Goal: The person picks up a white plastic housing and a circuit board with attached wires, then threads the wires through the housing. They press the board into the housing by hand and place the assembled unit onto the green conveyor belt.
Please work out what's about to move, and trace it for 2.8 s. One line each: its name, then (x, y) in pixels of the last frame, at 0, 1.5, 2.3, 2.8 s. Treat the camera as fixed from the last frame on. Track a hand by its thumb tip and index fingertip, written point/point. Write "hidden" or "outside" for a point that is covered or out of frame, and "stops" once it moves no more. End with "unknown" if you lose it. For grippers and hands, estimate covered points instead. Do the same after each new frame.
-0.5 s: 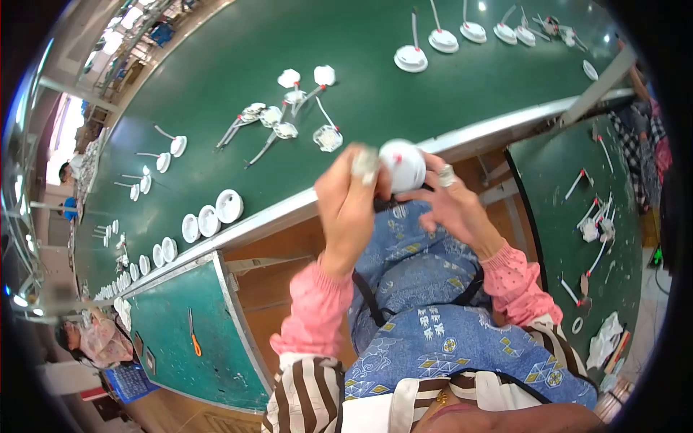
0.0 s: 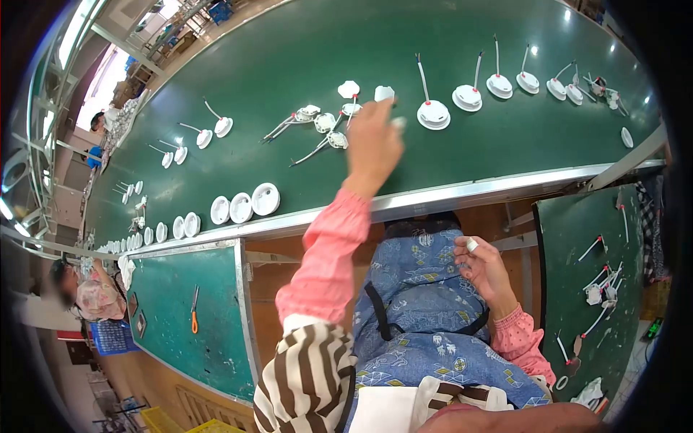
circuit board with wires: (338, 140) (333, 139) (432, 266) (451, 269)
left hand: (397, 124)/(392, 106) (311, 149)/(311, 143) (389, 268)/(401, 261) (367, 300)/(369, 296)
right hand: (470, 242)/(459, 242) (434, 125)/(429, 120) (424, 258)/(415, 258) (431, 267)/(431, 264)

